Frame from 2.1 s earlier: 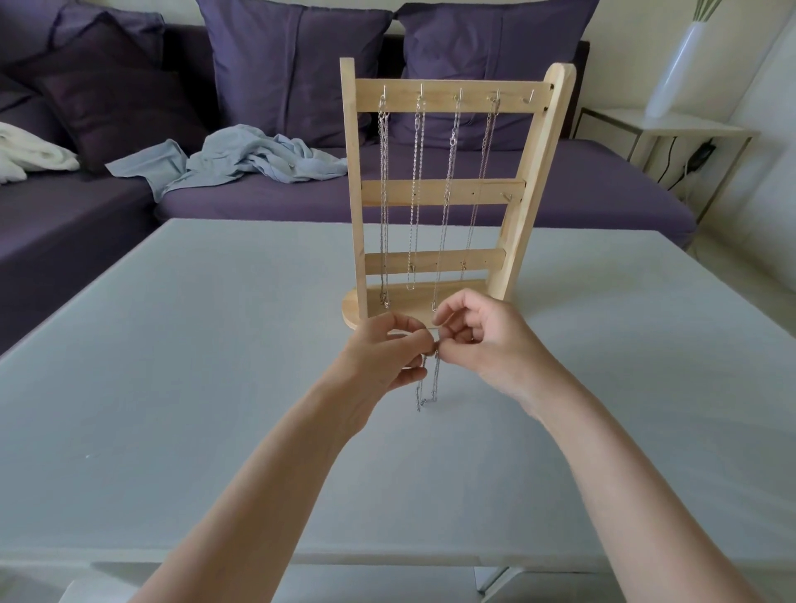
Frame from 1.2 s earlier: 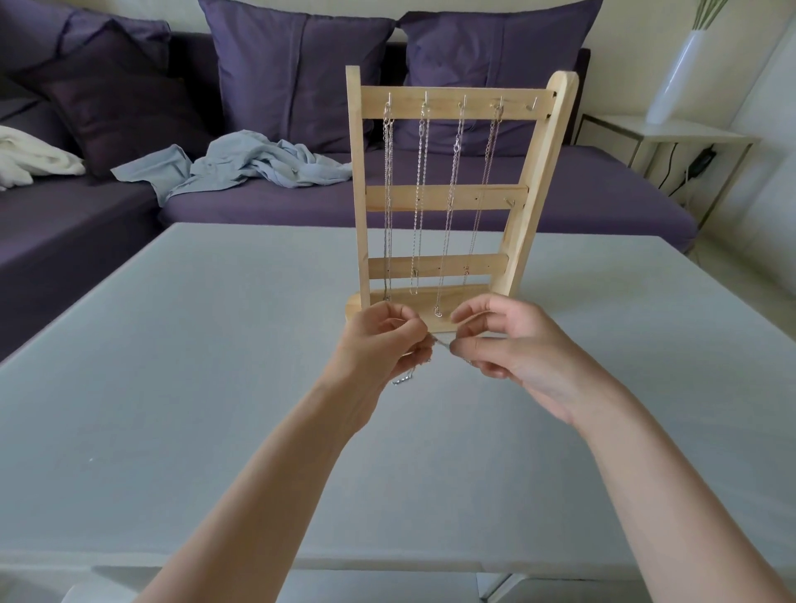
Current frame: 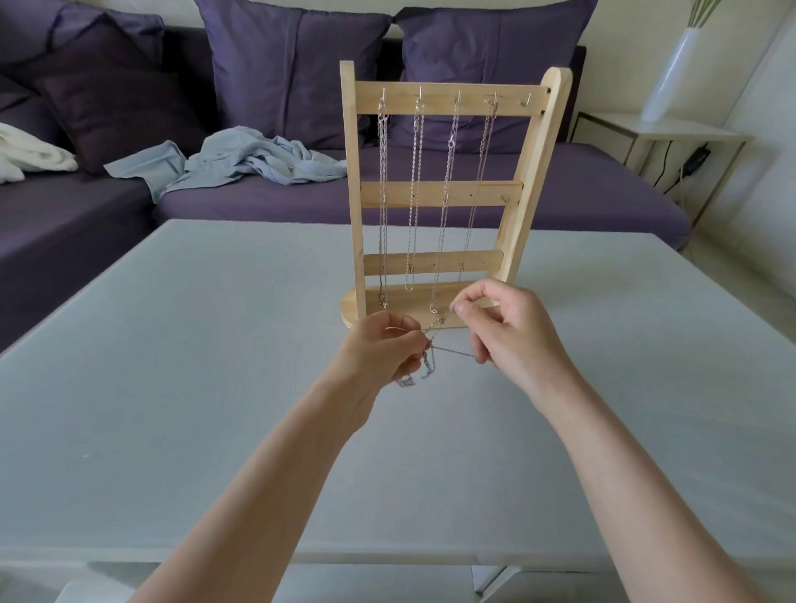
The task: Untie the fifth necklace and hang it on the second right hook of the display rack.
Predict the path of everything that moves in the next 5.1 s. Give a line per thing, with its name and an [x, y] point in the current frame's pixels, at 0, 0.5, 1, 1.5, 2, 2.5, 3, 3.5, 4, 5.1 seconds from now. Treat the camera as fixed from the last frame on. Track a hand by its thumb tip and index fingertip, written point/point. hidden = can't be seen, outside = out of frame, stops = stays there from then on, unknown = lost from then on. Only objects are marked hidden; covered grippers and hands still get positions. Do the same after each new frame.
silver pendant necklace: [429, 352] [434, 341] [427, 340] [439, 329] [447, 345] [448, 322] [453, 346] [457, 366] [448, 376] [439, 375]
left hand: [423, 342]/[423, 332] [420, 333]/[413, 328] [393, 321]/[402, 322] [407, 307]/[423, 331] [430, 333]/[444, 337] [431, 340]/[428, 341] [438, 316]/[441, 328] [440, 326]/[450, 315] [444, 335]/[457, 310] [441, 337]/[441, 310]
right hand: [459, 300]/[455, 315] [471, 320]/[465, 331] [471, 314]/[463, 325] [480, 301]/[472, 305] [482, 292]/[473, 299] [472, 298]/[469, 308] [448, 315]/[444, 320] [451, 323]/[444, 328] [453, 342]/[478, 344] [440, 329]/[443, 309]

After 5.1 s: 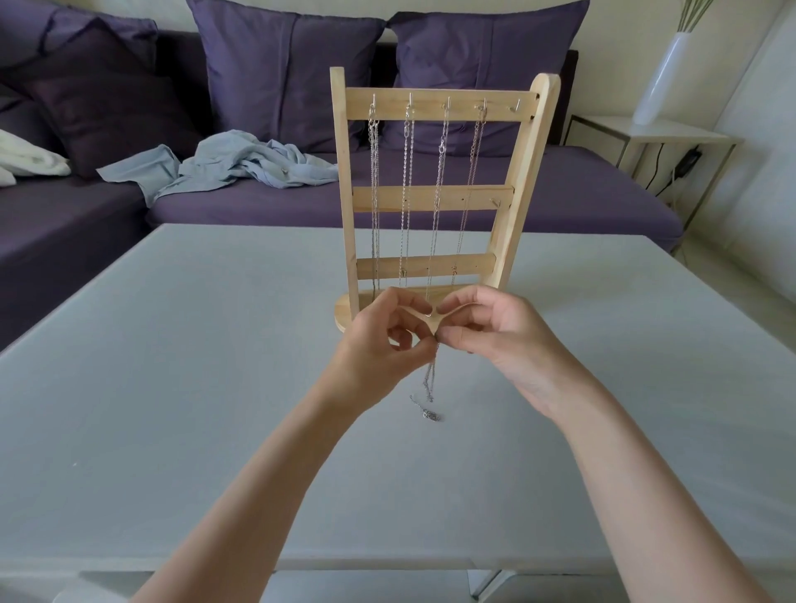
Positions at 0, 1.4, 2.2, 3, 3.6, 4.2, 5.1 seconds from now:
silver pendant necklace: [430, 379] [437, 397] [437, 405] [434, 410] [434, 411] [415, 418] [412, 381]
left hand: [433, 341]/[432, 315] [446, 362]/[453, 298] [443, 375]/[448, 313] [445, 381]/[442, 315] [446, 373]/[436, 312] [392, 329]/[394, 317] [407, 357]/[406, 352]
right hand: [431, 333]/[434, 313] [436, 362]/[441, 336] [442, 366]/[438, 341] [435, 371]/[430, 344] [434, 368]/[428, 340] [419, 369]/[416, 364] [411, 370]/[405, 360]

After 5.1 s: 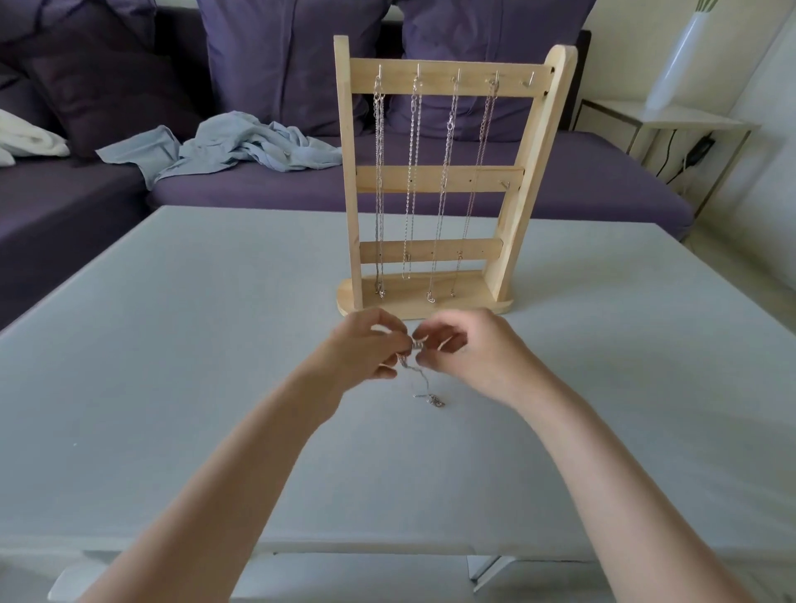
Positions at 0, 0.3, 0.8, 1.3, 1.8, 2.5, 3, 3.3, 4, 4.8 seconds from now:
silver pendant necklace: [415, 366] [417, 363] [409, 345] [426, 344] [428, 351] [443, 352] [439, 369] [427, 374] [432, 381] [438, 392]
left hand: [411, 343]/[410, 337] [420, 307]/[440, 333] [405, 307]/[411, 297] [422, 316]/[426, 305] [431, 317]/[432, 304] [437, 321]/[442, 317] [430, 336]/[441, 331] [428, 343]/[434, 327] [438, 345]/[439, 320] [448, 358]/[445, 313]
right hand: [414, 355]/[408, 345] [427, 310]/[422, 316] [469, 292]/[463, 299] [455, 330]/[453, 339] [445, 306]/[446, 296] [442, 318]/[439, 296] [433, 335]/[431, 306] [432, 340]/[422, 309] [434, 342]/[430, 314] [441, 353]/[438, 323]

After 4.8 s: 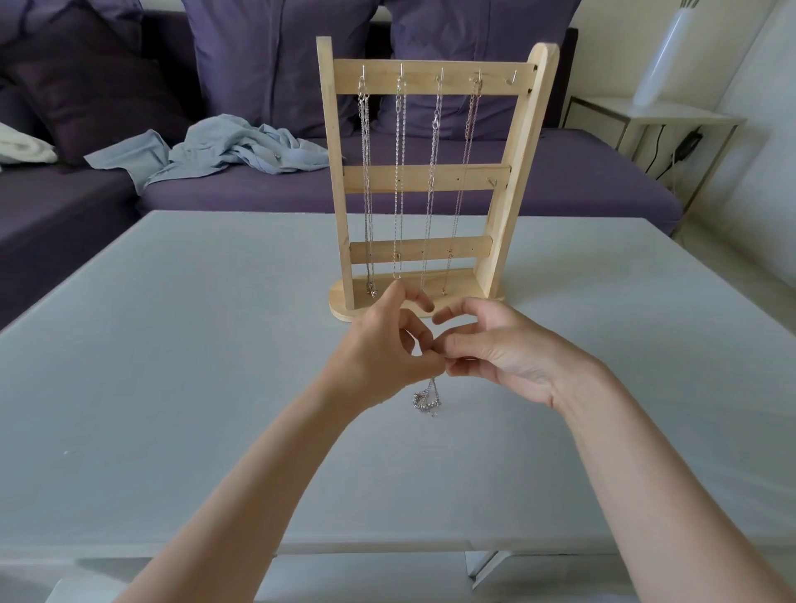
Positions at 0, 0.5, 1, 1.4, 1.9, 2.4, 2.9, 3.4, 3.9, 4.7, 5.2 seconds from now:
silver pendant necklace: [429, 390] [425, 387] [424, 385] [424, 379] [423, 381] [420, 386] [425, 389] [422, 392] [428, 393] [430, 362] [448, 333]
left hand: [439, 356]/[434, 312] [438, 347]/[427, 302] [439, 339]/[425, 296] [434, 333]/[421, 289] [437, 335]/[426, 289] [433, 340]/[428, 284] [441, 349]/[430, 287] [430, 350]/[431, 294] [398, 332]/[404, 307] [428, 322]/[441, 328] [425, 336]/[441, 338]
right hand: [432, 351]/[428, 322] [430, 345]/[427, 317] [426, 333]/[426, 304] [423, 331]/[426, 301] [424, 330]/[424, 303] [424, 336]/[422, 306] [428, 340]/[424, 311] [434, 349]/[424, 306] [444, 341]/[438, 321] [428, 326]/[435, 309] [463, 304]/[473, 295]

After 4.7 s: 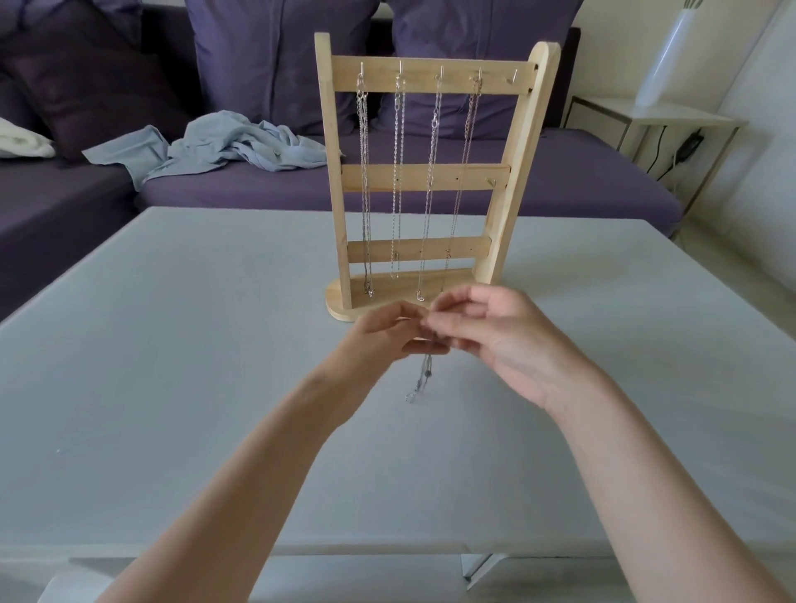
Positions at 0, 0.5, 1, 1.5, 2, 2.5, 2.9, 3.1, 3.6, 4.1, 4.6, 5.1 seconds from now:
silver pendant necklace: [427, 364] [445, 335] [428, 366] [436, 363] [427, 376] [444, 359] [435, 371] [436, 375] [435, 382] [425, 387] [423, 388] [427, 375]
left hand: [425, 324]/[438, 329] [422, 338]/[438, 339] [416, 340]/[430, 333] [414, 334]/[434, 334] [419, 330]/[441, 337] [418, 327]/[430, 338] [436, 332]/[441, 312] [435, 332]/[440, 314] [435, 351]/[427, 321] [425, 352]/[409, 314] [424, 353]/[412, 325] [426, 336]/[416, 321]
right hand: [425, 328]/[432, 311] [460, 305]/[471, 297] [435, 345]/[419, 353] [437, 337]/[431, 340] [431, 364]/[413, 353] [434, 336]/[433, 341] [436, 341]/[435, 345] [434, 343]/[435, 350] [428, 350]/[433, 352] [415, 355]/[423, 358] [414, 355]/[417, 358] [423, 332]/[425, 338]

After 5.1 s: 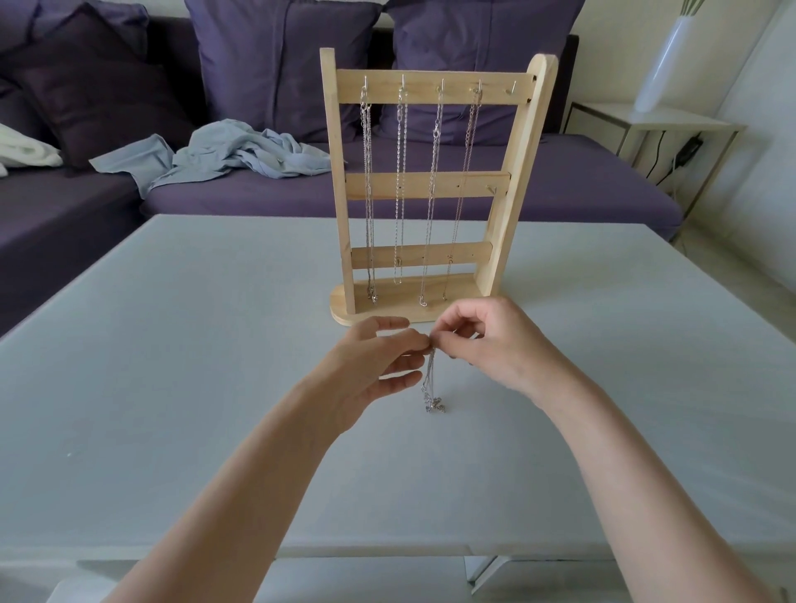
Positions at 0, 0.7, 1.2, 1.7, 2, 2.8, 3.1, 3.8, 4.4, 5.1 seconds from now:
silver pendant necklace: [430, 378] [430, 377] [433, 368] [426, 361] [430, 367] [421, 373] [431, 372] [427, 364] [429, 369] [423, 375]
left hand: [429, 340]/[419, 325] [426, 337]/[412, 312] [431, 330]/[411, 299] [421, 320]/[408, 293] [424, 317]/[407, 290] [422, 323]/[404, 296] [432, 328]/[421, 300] [423, 311]/[409, 299] [424, 319]/[409, 291] [425, 329]/[418, 323]
right hand: [426, 337]/[428, 342] [428, 338]/[439, 322] [433, 329]/[450, 307] [435, 327]/[451, 305] [429, 323]/[439, 290] [424, 332]/[431, 298] [435, 343]/[439, 308] [437, 324]/[452, 293] [427, 331]/[436, 297] [416, 332]/[439, 305]

